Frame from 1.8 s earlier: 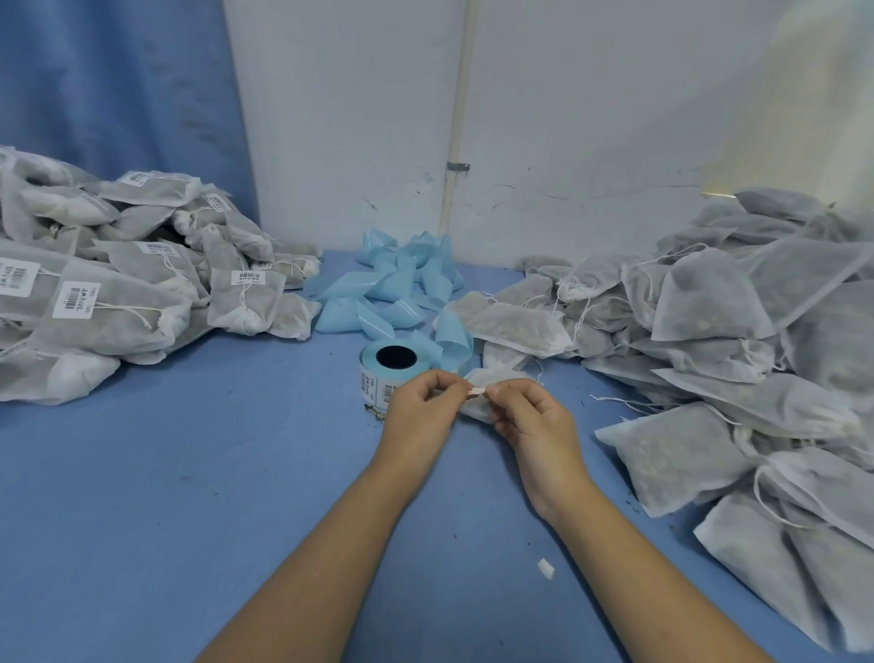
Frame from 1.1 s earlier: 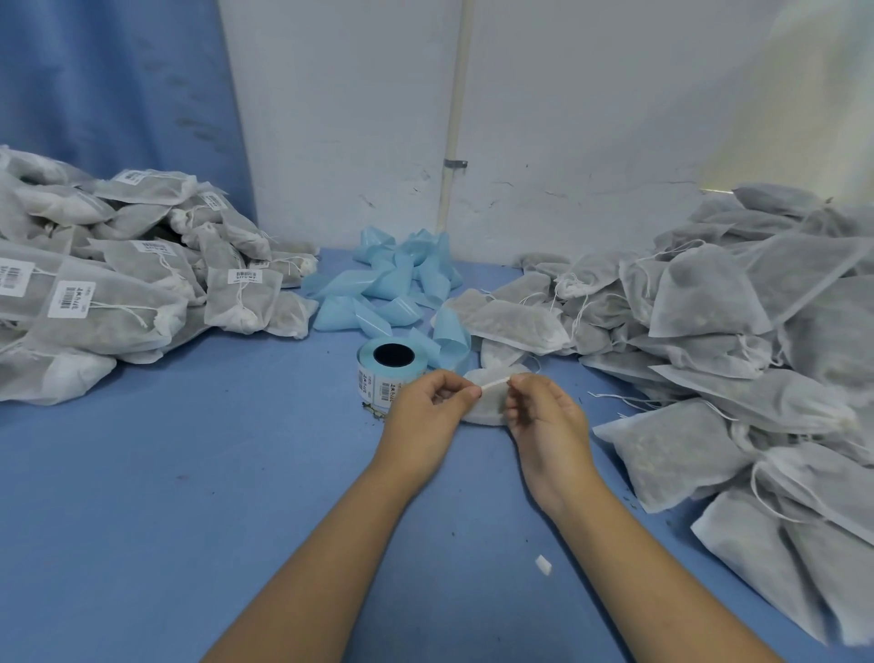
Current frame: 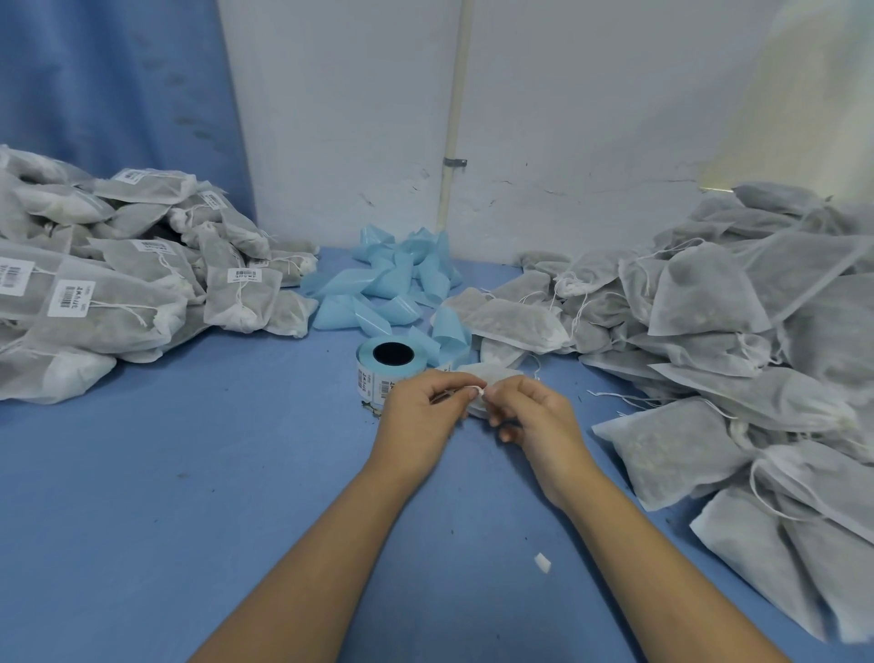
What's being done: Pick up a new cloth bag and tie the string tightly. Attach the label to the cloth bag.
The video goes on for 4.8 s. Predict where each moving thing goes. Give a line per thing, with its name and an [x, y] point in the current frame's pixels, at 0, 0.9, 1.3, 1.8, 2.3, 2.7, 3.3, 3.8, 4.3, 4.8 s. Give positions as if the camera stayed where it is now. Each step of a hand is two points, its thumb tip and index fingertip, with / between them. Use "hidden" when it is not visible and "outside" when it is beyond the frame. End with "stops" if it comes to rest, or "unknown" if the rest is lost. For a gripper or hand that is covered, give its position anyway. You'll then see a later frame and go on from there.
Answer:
white mesh drawstring bag: [489, 383] [486, 381] [486, 381] [485, 379] [485, 353] [456, 355] [455, 356] [446, 356] [430, 388] [431, 416]
left hand: [474, 389]/[488, 382] [473, 385]/[481, 386] [472, 385]/[482, 386] [473, 399]/[483, 376] [449, 360]/[435, 352] [410, 339]/[420, 323] [497, 366]/[390, 314] [443, 350]/[426, 341] [421, 371]/[427, 358] [423, 380]/[428, 389]
right hand: [486, 393]/[488, 402] [486, 382]/[484, 397] [485, 390]/[490, 399] [509, 371]/[509, 375] [537, 382]/[536, 381] [483, 369]/[495, 367] [487, 369]/[493, 373] [469, 375]/[476, 376] [480, 402]/[478, 385] [485, 407]/[475, 381]

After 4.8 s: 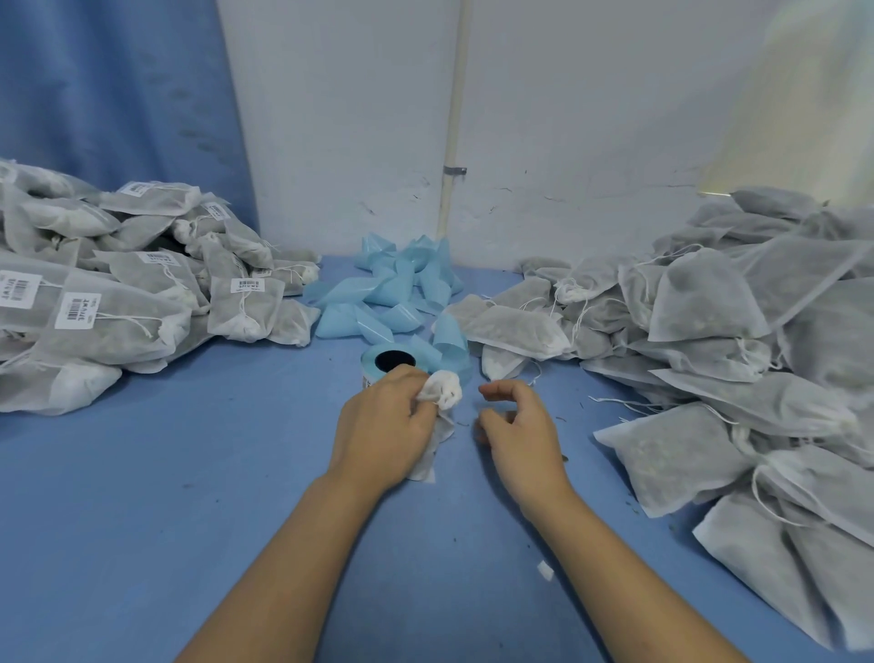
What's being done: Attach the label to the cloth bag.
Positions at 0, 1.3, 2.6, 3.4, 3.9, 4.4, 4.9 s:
white mesh drawstring bag: [433, 424] [444, 438] [445, 437] [437, 389] [419, 354] [430, 350] [461, 365]
white barcode label: hidden hidden hidden [496, 367] [452, 371] [444, 382] [450, 411]
left hand: [425, 388]/[430, 397] [438, 410]/[470, 399] [430, 413]/[466, 404] [427, 379]/[435, 343] [417, 345]/[415, 325] [429, 345]/[430, 330] [466, 367]/[460, 342]
right hand: [487, 414]/[476, 388] [473, 403]/[469, 373] [477, 397]/[465, 395] [511, 375]/[506, 370] [465, 395]/[456, 380] [447, 403]/[434, 393] [458, 387]/[471, 368]

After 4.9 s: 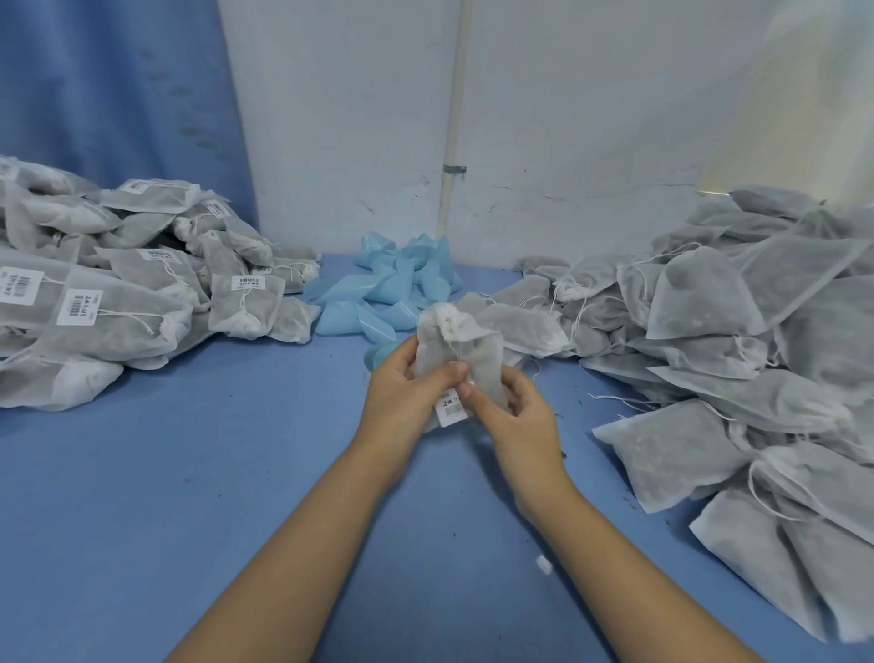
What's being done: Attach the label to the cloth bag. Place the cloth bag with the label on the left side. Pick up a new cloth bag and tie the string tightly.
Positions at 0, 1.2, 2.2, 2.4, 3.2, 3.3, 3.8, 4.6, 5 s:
white mesh drawstring bag: [462, 361] [92, 362] stops
white mesh drawstring bag: [523, 328] [523, 328] [463, 327] [467, 356] [492, 376] [486, 374] [476, 361] stops
blue roll of barcode labels: [380, 360] [380, 360] [380, 360] [380, 360] [400, 368] [367, 361] [336, 370] stops
white barcode label: [451, 406] [59, 342] stops
left hand: [466, 363]/[461, 338] [414, 323]/[404, 299] [434, 340]/[462, 371] [455, 359]/[453, 375] [404, 384]/[407, 357] [385, 376]/[379, 362] [421, 372]/[427, 371] [459, 394]/[478, 376] [463, 399]/[477, 369]
right hand: [458, 383]/[471, 365] [510, 374]/[533, 339] [445, 409]/[445, 355] [453, 410]/[432, 401] [483, 391]/[485, 413] [474, 389]/[473, 410] [458, 367]/[448, 387] [465, 385]/[454, 396] [466, 387]/[461, 389]

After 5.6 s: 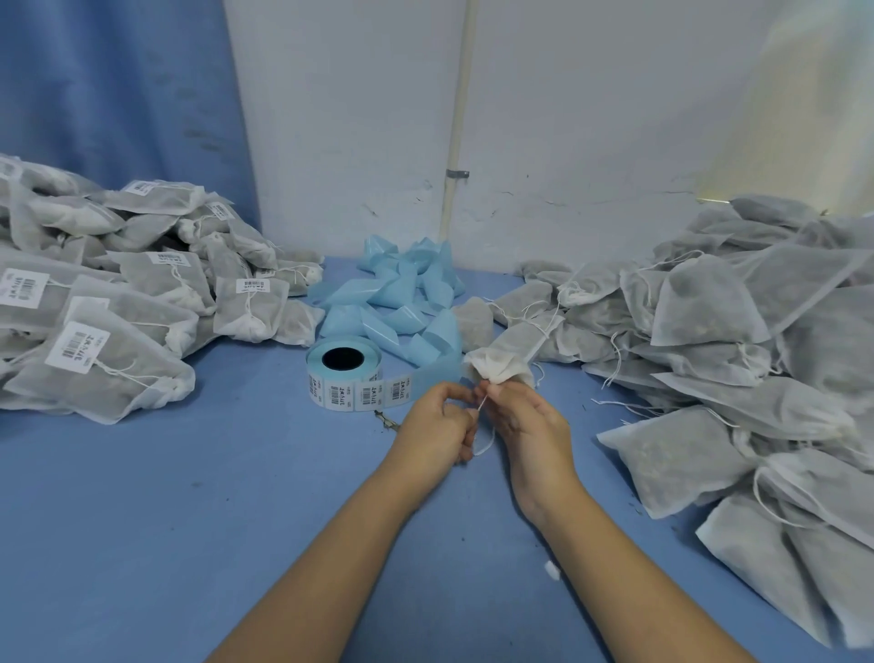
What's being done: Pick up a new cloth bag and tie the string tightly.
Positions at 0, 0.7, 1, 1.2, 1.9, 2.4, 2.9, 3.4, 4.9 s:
white mesh drawstring bag: [498, 364] [501, 366] [492, 356] [476, 347] [500, 392] [481, 397] [483, 395] [477, 393] [453, 353]
left hand: [467, 414]/[480, 399] [479, 400]/[499, 375] [458, 376]/[475, 363] [459, 376]/[476, 377] [477, 398]/[483, 416] [449, 374]/[453, 389] [459, 382]/[473, 389] [471, 383]/[484, 392] [420, 368]/[423, 348]
right hand: [486, 389]/[483, 391] [502, 383]/[496, 386] [485, 414]/[473, 354] [486, 414]/[479, 343] [499, 383]/[498, 366] [467, 394]/[464, 386] [469, 405]/[473, 406] [487, 389]/[481, 392] [494, 385]/[511, 389]

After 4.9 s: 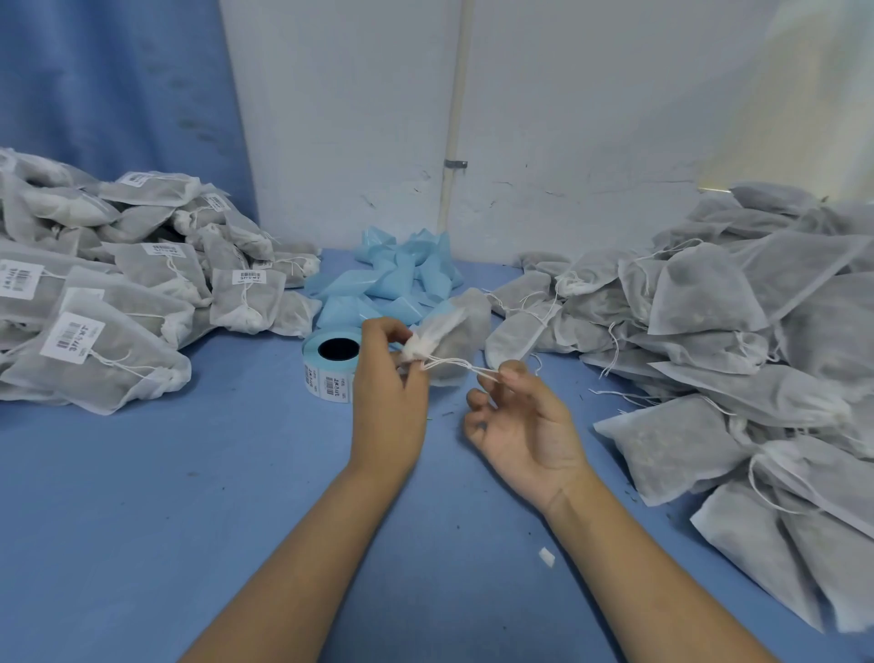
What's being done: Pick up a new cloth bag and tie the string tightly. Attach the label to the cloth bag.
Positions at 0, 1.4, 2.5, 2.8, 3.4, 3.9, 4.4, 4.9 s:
white mesh drawstring bag: [448, 342] [440, 358] [438, 426] [451, 438] [442, 437] [436, 421] [422, 368] [416, 355]
white barcode label: hidden hidden hidden hidden hidden [481, 379] [460, 358] [428, 371]
left hand: [416, 358]/[418, 336] [437, 350]/[431, 339] [427, 399]/[448, 370] [444, 413]/[474, 391] [439, 413]/[470, 393] [425, 395]/[446, 387] [415, 354]/[406, 320] [404, 341]/[392, 323]
right hand: [489, 373]/[506, 377] [460, 379]/[472, 383] [481, 398]/[474, 364] [478, 378]/[471, 370] [467, 391]/[459, 376] [493, 373]/[486, 367] [474, 371]/[468, 357] [440, 392]/[434, 379]

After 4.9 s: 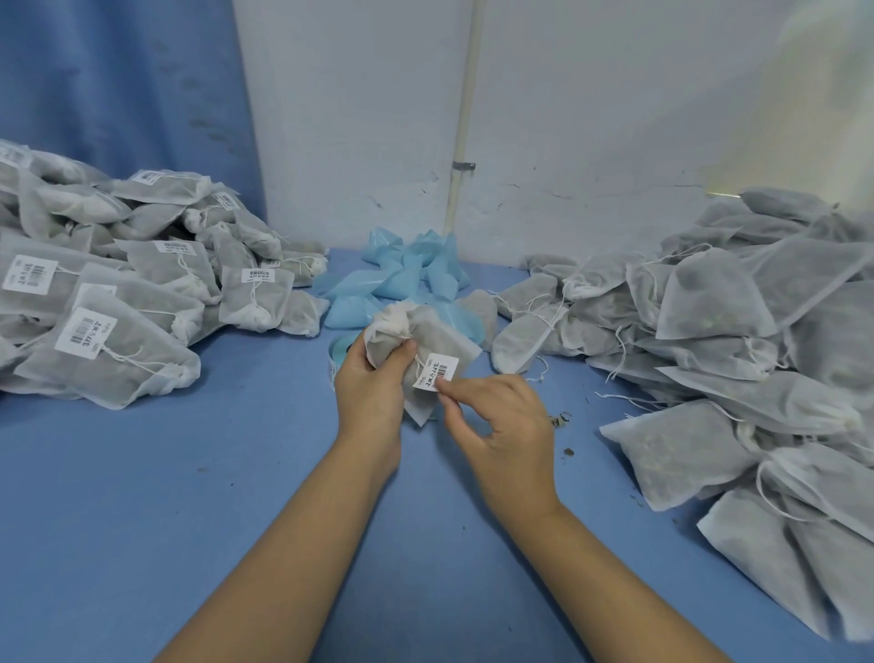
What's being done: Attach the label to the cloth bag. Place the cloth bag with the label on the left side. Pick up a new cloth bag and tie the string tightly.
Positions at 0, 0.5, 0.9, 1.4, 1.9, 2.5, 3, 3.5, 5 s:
white mesh drawstring bag: [423, 355] [427, 354] [442, 372] [479, 350] [414, 291] [213, 241] stops
white mesh drawstring bag: [526, 338] [526, 338] [526, 338] [526, 338] [526, 338] [526, 338] [526, 338] [526, 338] [497, 373]
white barcode label: [436, 372] [435, 379] [437, 405] [472, 382] [418, 310] hidden hidden hidden hidden
left hand: [412, 342]/[400, 324] [413, 337]/[406, 324] [436, 350]/[431, 339] [462, 371]/[466, 373] [416, 324]/[422, 336] [439, 341]/[454, 330] [438, 366]/[458, 357] [439, 380]/[457, 374] [457, 382]/[456, 401]
right hand: [447, 393]/[442, 380] [442, 404]/[436, 392] [444, 395]/[484, 351] [484, 371]/[486, 363] [498, 363]/[496, 357] [505, 373]/[507, 358] [495, 385]/[495, 363] [491, 379]/[478, 367] [472, 416]/[437, 419]

